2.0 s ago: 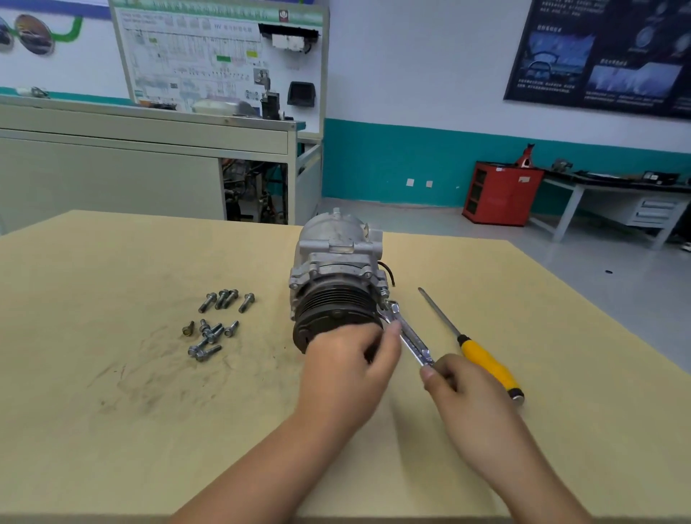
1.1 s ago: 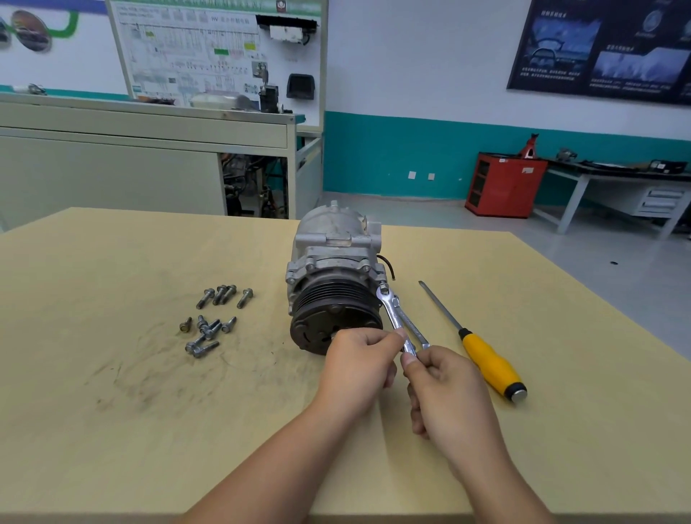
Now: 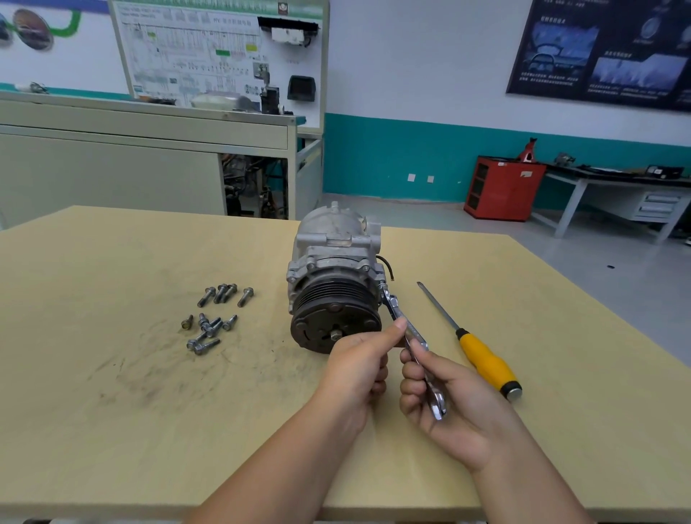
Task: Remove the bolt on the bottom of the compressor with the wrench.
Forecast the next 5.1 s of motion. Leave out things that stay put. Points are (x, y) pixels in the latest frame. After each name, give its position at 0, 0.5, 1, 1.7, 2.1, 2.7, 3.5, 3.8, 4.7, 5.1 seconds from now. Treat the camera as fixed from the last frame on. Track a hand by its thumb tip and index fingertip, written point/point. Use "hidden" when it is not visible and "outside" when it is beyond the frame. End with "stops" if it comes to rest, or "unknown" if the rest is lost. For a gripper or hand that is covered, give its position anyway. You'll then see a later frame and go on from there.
silver open-end wrench: (413, 346) (398, 347) (391, 350) (407, 349) (408, 342) (407, 349) (403, 355) (400, 355) (399, 355) (408, 355)
left hand: (405, 320)/(399, 341) (395, 321)/(409, 343) (384, 328)/(403, 345) (396, 322)/(418, 342) (400, 320)/(410, 344) (403, 318)/(424, 333) (398, 320)/(424, 339) (398, 322)/(422, 341) (393, 322)/(410, 341) (402, 322)/(412, 336)
right hand: (403, 342)/(395, 357) (382, 340)/(377, 350) (385, 344)/(373, 360) (401, 340)/(388, 357) (407, 326)/(401, 346) (396, 330)/(400, 354) (393, 332)/(388, 357) (389, 337)/(383, 358) (389, 337)/(380, 354) (392, 339)/(391, 353)

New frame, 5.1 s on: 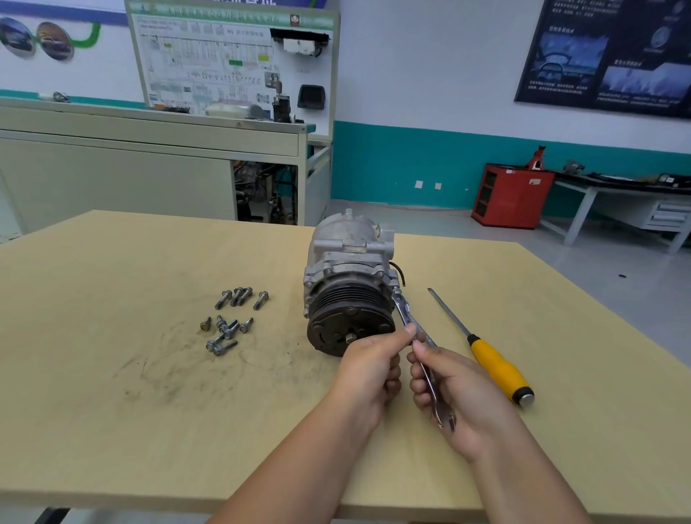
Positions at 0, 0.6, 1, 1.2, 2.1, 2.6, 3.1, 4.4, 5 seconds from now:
silver open-end wrench: (422, 359) (427, 352) (412, 357) (404, 354) (416, 356) (418, 352) (417, 362) stops
left hand: (416, 327)/(426, 340) (415, 325)/(435, 340) (411, 323)/(421, 339) (402, 322)/(420, 337) (406, 319)/(427, 337) (405, 320)/(428, 335) (410, 313)/(436, 338) (416, 327)/(425, 350) (410, 323)/(430, 343)
right hand: (406, 344)/(405, 357) (416, 338)/(414, 351) (399, 339)/(396, 356) (393, 340)/(384, 360) (402, 345)/(400, 361) (413, 340)/(400, 348) (406, 343)/(404, 360) (400, 343)/(394, 358) (407, 339)/(395, 352)

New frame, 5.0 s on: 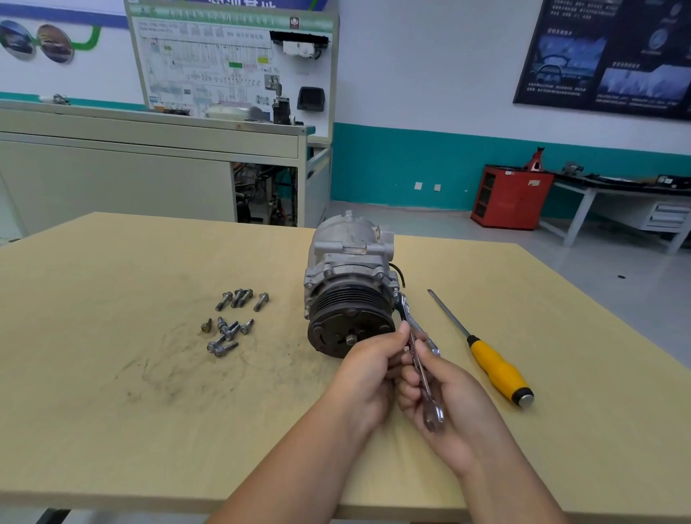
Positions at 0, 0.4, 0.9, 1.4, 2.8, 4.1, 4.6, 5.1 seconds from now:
right hand: (407, 340)/(395, 353) (406, 343)/(403, 366) (412, 348)/(398, 360) (413, 349)/(402, 366) (413, 346)/(401, 371) (412, 347)/(406, 357) (400, 345)/(401, 364) (411, 361)/(421, 372)

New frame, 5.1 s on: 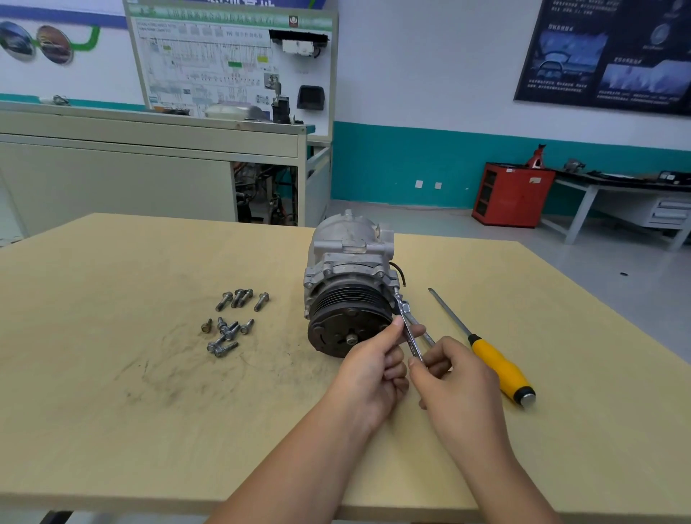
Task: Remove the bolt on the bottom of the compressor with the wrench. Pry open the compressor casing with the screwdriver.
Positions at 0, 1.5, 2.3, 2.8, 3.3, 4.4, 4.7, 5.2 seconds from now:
silver open-end wrench: (417, 353) (413, 350) (445, 339) (448, 346) stops
yellow-handled screwdriver: (482, 347) (482, 347) (482, 347) (477, 343) (522, 218) hidden hidden (405, 130)
left hand: (401, 318)/(425, 333) (348, 324)/(352, 321) (246, 334)/(246, 325) (255, 317)/(258, 313) (316, 306)/(294, 278) unknown
right hand: (412, 360)/(422, 371) (386, 337)/(373, 350) (442, 338)/(446, 337) (476, 359)/(503, 362) (528, 233)/(563, 228) unknown

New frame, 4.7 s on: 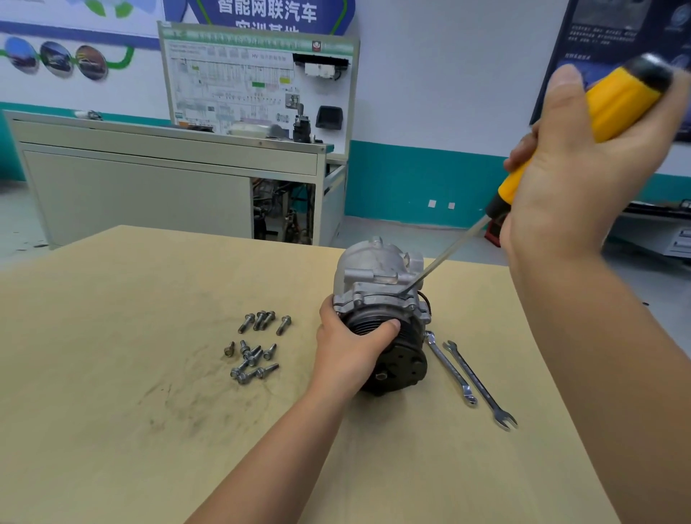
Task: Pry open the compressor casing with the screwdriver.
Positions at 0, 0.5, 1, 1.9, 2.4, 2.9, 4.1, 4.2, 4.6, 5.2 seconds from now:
yellow-handled screwdriver: hidden (486, 185) hidden hidden hidden hidden (514, 358) stops
compressor core with black pulley: hidden (384, 333) hidden hidden hidden hidden (377, 353) (376, 357) (378, 361) (384, 358)

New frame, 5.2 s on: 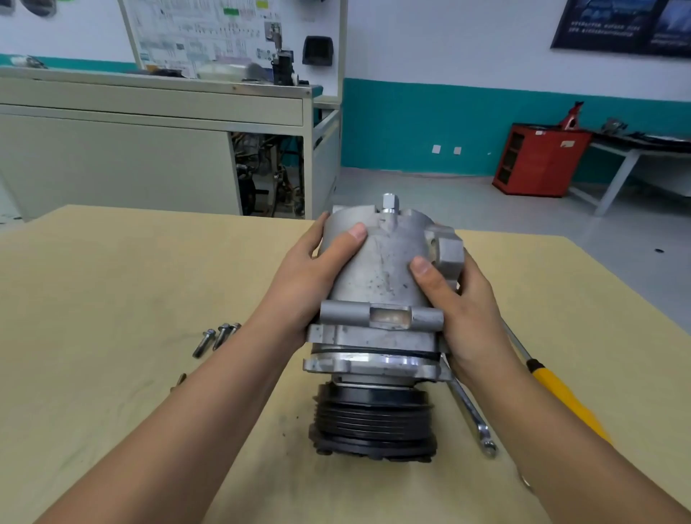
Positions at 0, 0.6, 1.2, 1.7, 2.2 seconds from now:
silver compressor casing: (383, 276) (399, 299) (371, 301) (375, 194) (400, 200)
compressor core with black pulley: (375, 402) (367, 495) (339, 470) (337, 404) (337, 404)
left hand: (362, 230)/(356, 216) (370, 315)/(333, 205) (342, 339)/(281, 206) (323, 158)/(242, 17) (371, 91)/(377, 120)
right hand: (412, 263)/(411, 239) (442, 364)/(499, 262) (408, 357)/(454, 261) (452, 188)/(542, 41) (457, 85)/(423, 127)

